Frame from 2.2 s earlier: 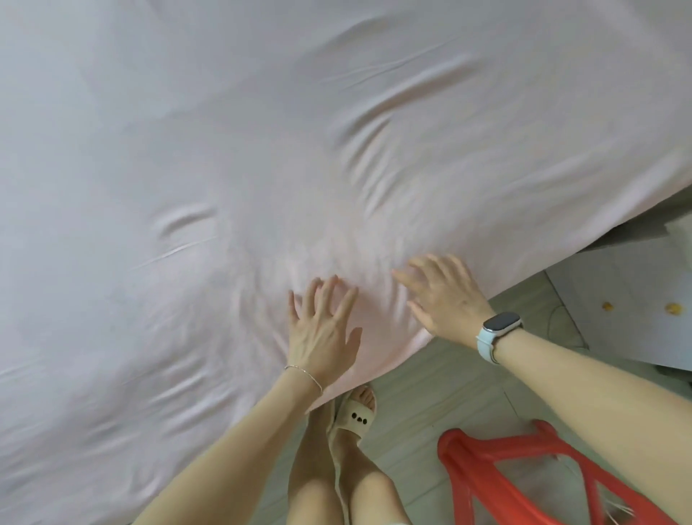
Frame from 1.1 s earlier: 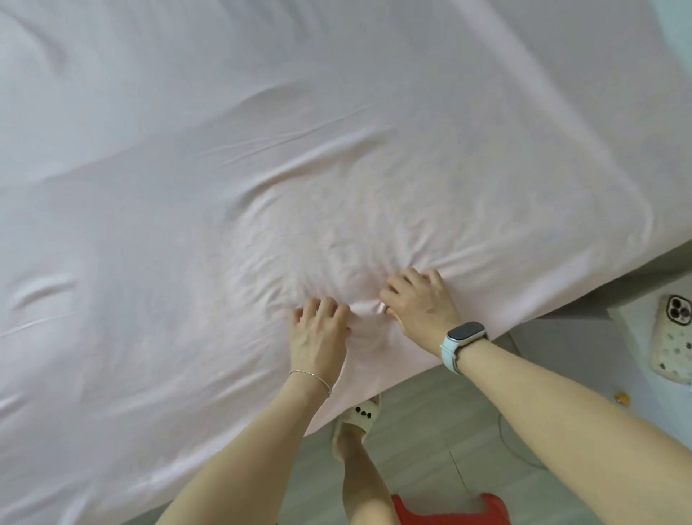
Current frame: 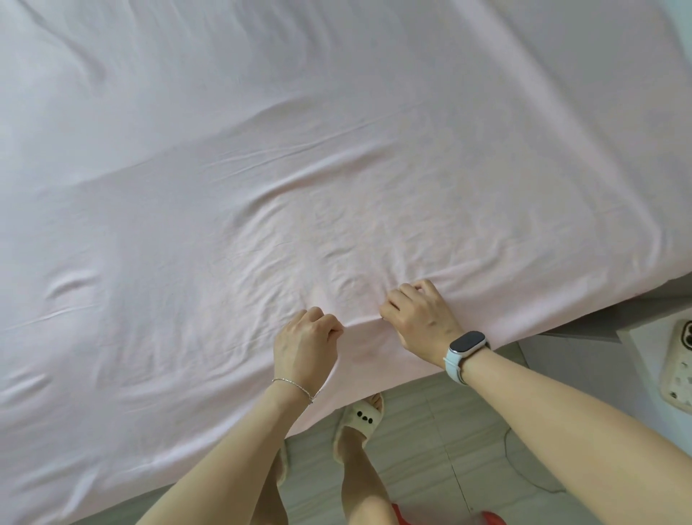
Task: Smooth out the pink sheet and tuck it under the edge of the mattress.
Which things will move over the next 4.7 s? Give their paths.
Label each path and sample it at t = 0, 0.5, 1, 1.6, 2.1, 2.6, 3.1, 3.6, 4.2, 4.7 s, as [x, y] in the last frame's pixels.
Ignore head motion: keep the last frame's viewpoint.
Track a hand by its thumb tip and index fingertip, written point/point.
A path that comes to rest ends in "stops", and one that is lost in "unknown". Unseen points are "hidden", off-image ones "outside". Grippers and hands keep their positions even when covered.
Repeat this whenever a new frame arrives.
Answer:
pink bed sheet: [303, 211] [302, 197] [309, 225] [321, 183] [425, 150] [525, 120] [542, 98] [469, 64] [473, 14] outside
left hand: [329, 338]/[337, 342] [334, 317]/[342, 317] [321, 423]/[343, 388] [386, 329]/[392, 308] [533, 307]/[515, 281] [633, 246]/[635, 193] [602, 190]/[598, 174] [511, 128]/[495, 93] [559, 66]/[532, 50] outside
right hand: [412, 316]/[395, 316] [423, 328]/[403, 326] [432, 416]/[398, 359] [450, 348]/[434, 332] [604, 293]/[579, 274] [659, 218]/[661, 187] outside [548, 91]/[538, 66] [605, 58]/[605, 34] [617, 48]/[621, 37]

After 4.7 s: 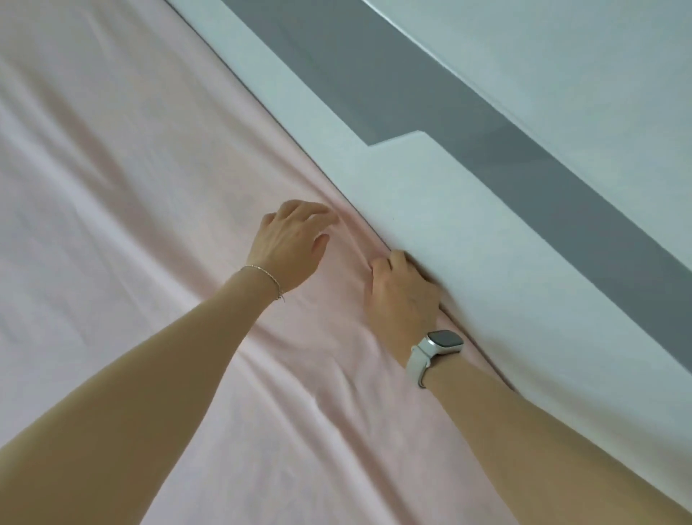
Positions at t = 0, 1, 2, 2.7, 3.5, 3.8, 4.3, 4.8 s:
pink bed sheet: [173, 271] [199, 242] [184, 242] [172, 216] [214, 256] [193, 262] [171, 216] [157, 238]
left hand: [321, 233]/[334, 216] [348, 235]/[362, 219] [350, 277]/[363, 255] [340, 207]/[325, 222] [310, 178]/[295, 196] [323, 203]/[316, 201] [305, 164]/[311, 175] [289, 240]/[287, 203]
right hand: [380, 299]/[379, 288] [387, 285]/[387, 289] [362, 306]/[384, 282] [365, 282]/[389, 288] [356, 286]/[382, 290] [369, 282]/[389, 282] [327, 290]/[323, 261] [315, 248]/[317, 220]

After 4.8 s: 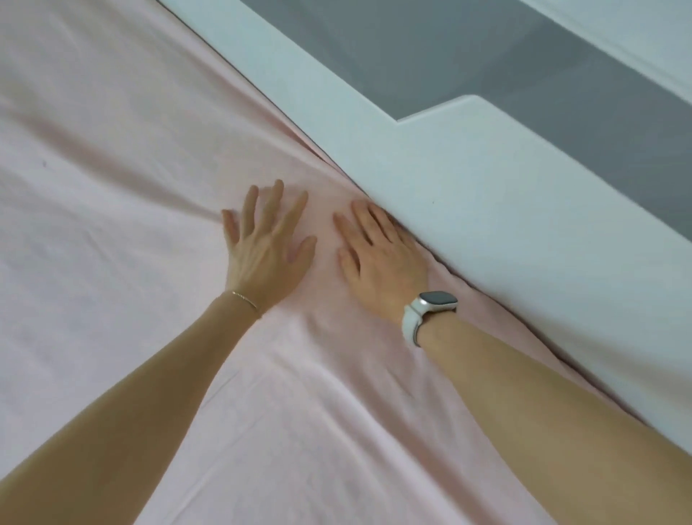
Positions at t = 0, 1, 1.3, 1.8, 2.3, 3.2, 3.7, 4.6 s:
pink bed sheet: [173, 260] [261, 298] [149, 240] [103, 238] [110, 242] [199, 282] [278, 399] outside
left hand: [313, 238]/[304, 195] [457, 275]/[456, 275] [283, 211]/[263, 165] [263, 214]/[222, 170] [240, 206]/[212, 172] [322, 216]/[303, 175] [467, 410]/[441, 357] outside
right hand: [342, 243]/[339, 209] [556, 371]/[549, 368] [368, 242]/[360, 217] [248, 151]/[274, 141] [273, 138]/[282, 145] [373, 268]/[375, 237] [585, 457]/[574, 404] outside/[566, 513]

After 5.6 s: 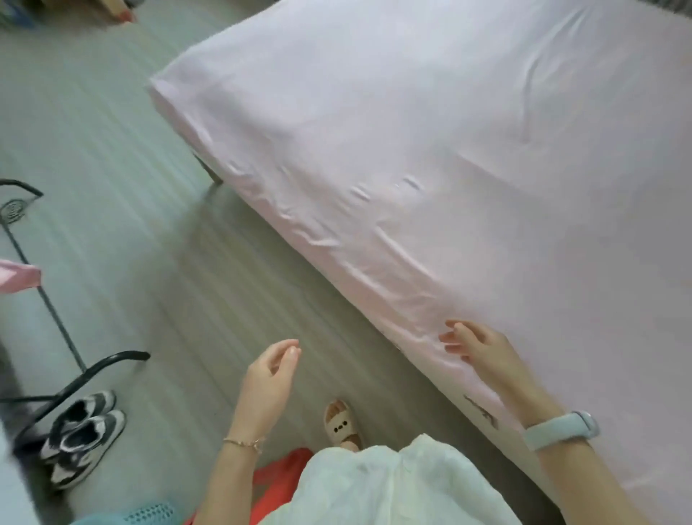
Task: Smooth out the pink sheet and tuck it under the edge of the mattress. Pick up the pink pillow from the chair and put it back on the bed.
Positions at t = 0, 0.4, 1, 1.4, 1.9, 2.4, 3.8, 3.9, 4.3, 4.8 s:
left hand: [287, 350]/[298, 344] [114, 332]/[122, 328] [11, 174]/[13, 170] outside outside outside outside outside outside outside
right hand: [448, 323]/[434, 321] [246, 260]/[246, 266] [110, 123]/[112, 133] [40, 85]/[47, 97] [30, 29]/[32, 38] outside outside outside outside outside

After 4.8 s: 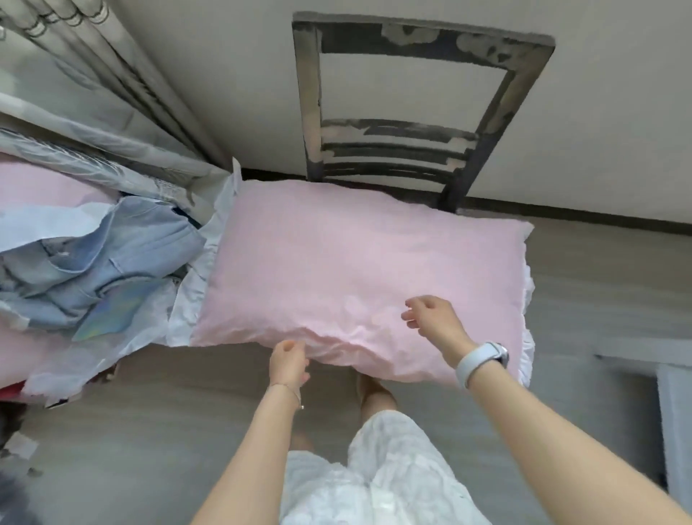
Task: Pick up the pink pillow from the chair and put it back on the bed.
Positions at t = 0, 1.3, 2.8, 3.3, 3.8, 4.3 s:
pink pillow with white ruffles: [362, 276] [337, 266] outside outside outside outside
left hand: [299, 342]/[302, 340] [279, 320]/[267, 319] outside outside outside outside
right hand: [410, 307]/[400, 311] [445, 241]/[447, 263] outside outside outside outside

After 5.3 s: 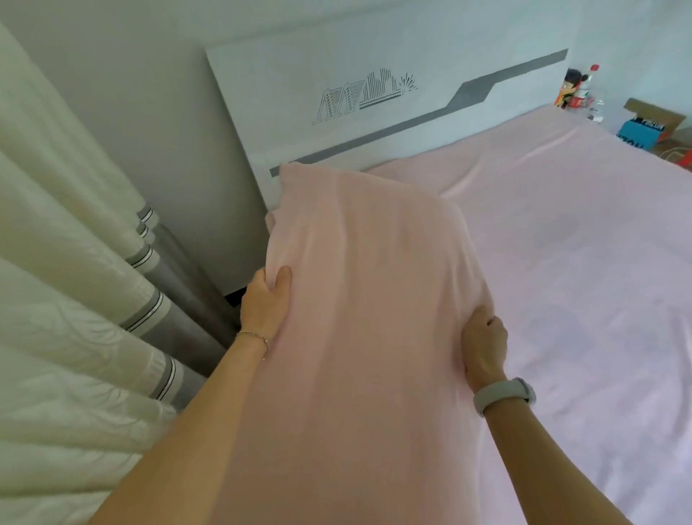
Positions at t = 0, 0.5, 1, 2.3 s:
pink pillow with white ruffles: [373, 341] [321, 191] [393, 146] [452, 149]
left hand: [284, 264]/[283, 268] [270, 136]/[269, 142] [377, 100]/[374, 108] [459, 113]/[456, 105]
right hand: [486, 308]/[469, 321] [397, 183]/[392, 196] [453, 162]/[446, 177] [490, 146]/[510, 147]

